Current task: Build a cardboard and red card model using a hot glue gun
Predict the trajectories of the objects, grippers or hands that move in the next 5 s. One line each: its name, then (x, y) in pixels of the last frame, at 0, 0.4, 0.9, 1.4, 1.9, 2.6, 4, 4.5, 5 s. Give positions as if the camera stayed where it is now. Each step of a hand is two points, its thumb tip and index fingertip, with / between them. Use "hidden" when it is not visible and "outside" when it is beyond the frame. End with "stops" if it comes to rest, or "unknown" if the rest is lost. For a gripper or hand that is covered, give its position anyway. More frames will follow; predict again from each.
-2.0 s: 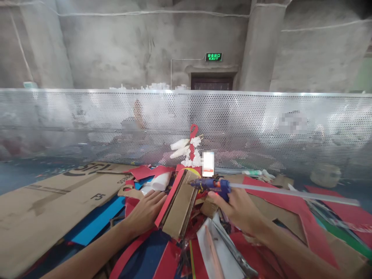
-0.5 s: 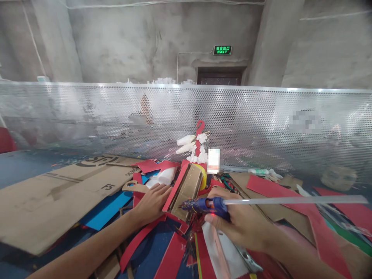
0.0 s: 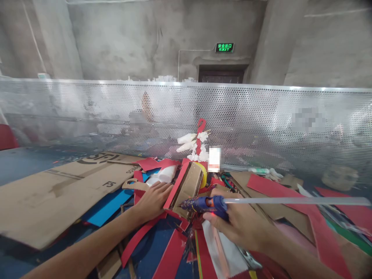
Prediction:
blue hot glue gun: (208, 205) (214, 204) (207, 208) (212, 208) (217, 203) (218, 194) (227, 174) (230, 171) (222, 185)
right hand: (206, 213)/(214, 217) (212, 214)/(224, 216) (206, 217)/(217, 220) (210, 217)/(220, 218) (214, 212)/(221, 213) (215, 201)/(221, 203) (226, 180)/(224, 181) (227, 177)/(225, 180) (220, 191)/(224, 196)

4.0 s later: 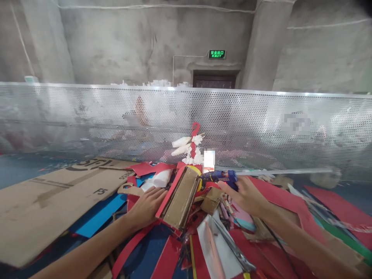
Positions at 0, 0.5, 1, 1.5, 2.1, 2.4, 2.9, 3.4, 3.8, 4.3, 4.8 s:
blue hot glue gun: (221, 177) (223, 174) (216, 188) (229, 169) (227, 172) (226, 173) (223, 174) (224, 174) (226, 171) (226, 171) (222, 175)
cardboard and red card model: (178, 198) (178, 200) (178, 197) (178, 200) (178, 202) (178, 201) (179, 205) (179, 201) (184, 195) (187, 196) (188, 196)
right hand: (219, 182)/(218, 184) (220, 179)/(219, 182) (213, 194)/(217, 199) (225, 174)/(231, 187) (223, 177)/(230, 190) (223, 177)/(227, 188) (221, 179)/(219, 185) (220, 180)/(219, 186) (221, 177)/(225, 189) (222, 176)/(221, 184) (218, 180)/(219, 191)

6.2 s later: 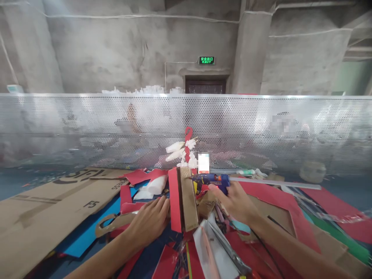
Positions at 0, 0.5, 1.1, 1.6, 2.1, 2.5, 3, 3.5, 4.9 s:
blue hot glue gun: (213, 181) (211, 184) (213, 182) (213, 179) (211, 183) (213, 182) (211, 183) (211, 184) (204, 194)
cardboard and red card model: (183, 199) (180, 196) (181, 198) (182, 197) (181, 197) (179, 197) (180, 195) (179, 194) (176, 191)
left hand: (165, 215)/(169, 209) (163, 213)/(168, 205) (164, 214)/(168, 207) (164, 214)/(168, 207) (164, 213)/(168, 206) (164, 211)/(167, 205) (163, 211)/(167, 205) (163, 210)/(167, 205) (161, 208)/(162, 204)
right hand: (210, 186)/(211, 195) (208, 191)/(204, 194) (210, 188)/(210, 196) (211, 184)/(209, 187) (208, 188)/(209, 196) (209, 188)/(213, 199) (208, 187)/(210, 197) (208, 190)/(209, 198) (203, 200)/(204, 206)

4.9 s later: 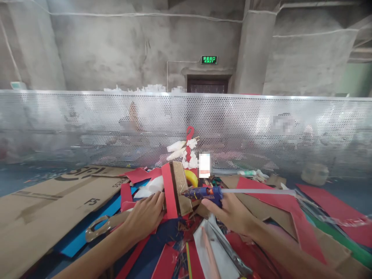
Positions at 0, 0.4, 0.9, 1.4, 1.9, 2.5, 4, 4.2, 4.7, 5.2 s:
blue hot glue gun: (205, 194) (210, 186) (210, 187) (209, 190) (205, 195) (208, 190) (208, 190) (205, 198) (205, 196) (209, 194)
cardboard and red card model: (176, 191) (176, 190) (176, 190) (174, 189) (173, 188) (173, 186) stops
left hand: (161, 206)/(162, 203) (160, 205)/(163, 202) (160, 206)/(163, 202) (160, 205)/(162, 201) (159, 204)/(161, 200) (159, 201)/(160, 200) stops
right hand: (204, 199)/(205, 206) (208, 191)/(208, 197) (207, 193)/(210, 205) (207, 194)/(209, 201) (203, 200)/(206, 208) (206, 195)/(210, 204) (207, 194)/(209, 202) (202, 203)/(204, 210) (203, 202)/(207, 208) (205, 199)/(212, 207)

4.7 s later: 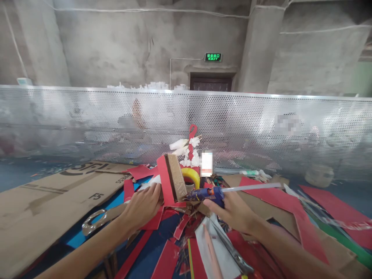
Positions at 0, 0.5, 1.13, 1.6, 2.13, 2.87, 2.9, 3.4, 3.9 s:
blue hot glue gun: (208, 195) (211, 192) (223, 177) (227, 174) (211, 190) (221, 180) (221, 182) (211, 204) (213, 206)
cardboard and red card model: (172, 181) (173, 182) (188, 198) (187, 200) (175, 185) (174, 158) (174, 157) (173, 165) (172, 165)
left hand: (159, 196)/(158, 195) (160, 197)/(160, 196) (169, 209)/(170, 207) (168, 212)/(170, 207) (160, 199)/(162, 197) (164, 176)/(165, 168) (165, 175)/(166, 167) (161, 181)/(162, 176) (160, 180)/(161, 175)
right hand: (206, 201)/(209, 207) (207, 197)/(214, 205) (217, 183)/(218, 191) (220, 179)/(219, 188) (210, 197)/(212, 202) (220, 196)/(226, 198) (220, 198)/(227, 202) (218, 216)/(219, 207) outside

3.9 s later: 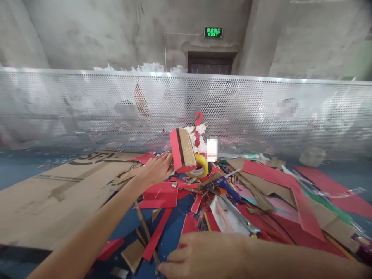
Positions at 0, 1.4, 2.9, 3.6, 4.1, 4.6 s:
cardboard and red card model: (183, 151) (183, 156) (183, 157) (184, 156) (183, 156) (186, 161)
wide red card strip: (188, 229) (172, 231) (183, 255) (190, 213) (222, 203) (236, 170)
left hand: (173, 165)/(173, 160) (171, 169)/(172, 166) (173, 170)/(173, 166) (173, 170)/(173, 166) (172, 170)/(173, 166) (172, 172)/(176, 168)
right hand: outside (177, 268)/(183, 268) (179, 276)/outside (190, 245)/(174, 191) (207, 164)/(192, 175) (224, 149)/(229, 141)

